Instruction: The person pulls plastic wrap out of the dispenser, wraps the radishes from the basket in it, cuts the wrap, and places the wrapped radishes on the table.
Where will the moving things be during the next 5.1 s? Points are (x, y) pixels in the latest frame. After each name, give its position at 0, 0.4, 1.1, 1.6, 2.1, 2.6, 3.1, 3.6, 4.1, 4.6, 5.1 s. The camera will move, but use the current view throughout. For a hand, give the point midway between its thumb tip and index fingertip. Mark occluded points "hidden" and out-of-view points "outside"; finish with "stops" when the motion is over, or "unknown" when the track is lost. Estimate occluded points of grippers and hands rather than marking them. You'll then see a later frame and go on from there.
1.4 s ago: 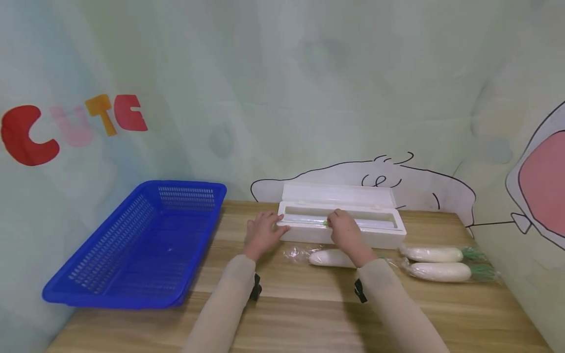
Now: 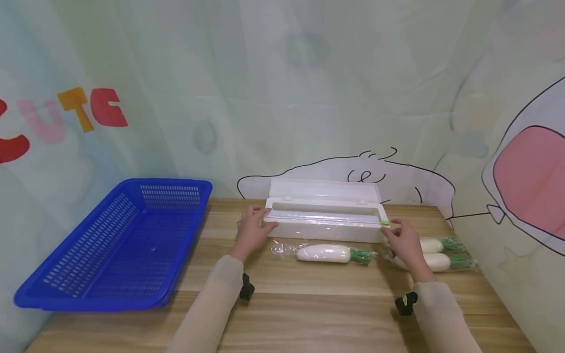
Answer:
clear plastic wrap sheet: (327, 246) (327, 246) (328, 246) (328, 252) (330, 256) (329, 258) (329, 257) (330, 256) (332, 255) (332, 255) (334, 259)
left hand: (265, 215) (268, 221) (267, 225) (266, 235) (265, 246) (263, 255) (265, 254) (263, 239) (280, 245) (279, 255) (277, 254)
right hand: (374, 222) (371, 227) (369, 230) (371, 243) (372, 255) (370, 262) (367, 260) (373, 248) (358, 250) (357, 256) (362, 257)

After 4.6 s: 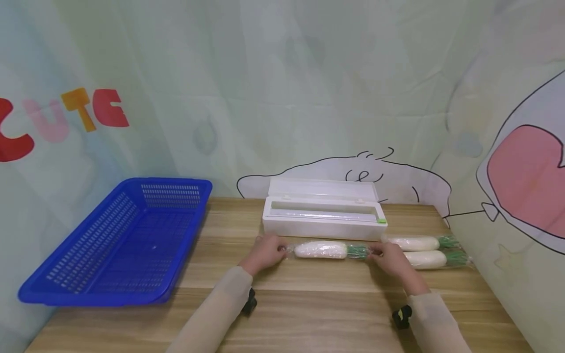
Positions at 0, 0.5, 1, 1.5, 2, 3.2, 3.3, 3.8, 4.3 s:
white radish with green top: (328, 251) (329, 254) (325, 266) (332, 277) (339, 301) (385, 291) (391, 296) (422, 283) hidden
clear plastic wrap sheet: (328, 251) (329, 254) (325, 266) (332, 277) (339, 300) (385, 291) (390, 296) (421, 283) hidden
left hand: (277, 253) (276, 252) (271, 264) (281, 295) (310, 337) (334, 289) (340, 294) (374, 278) unknown
right hand: (355, 254) (359, 255) (359, 262) (359, 251) (344, 249) (413, 276) (418, 280) (445, 275) unknown

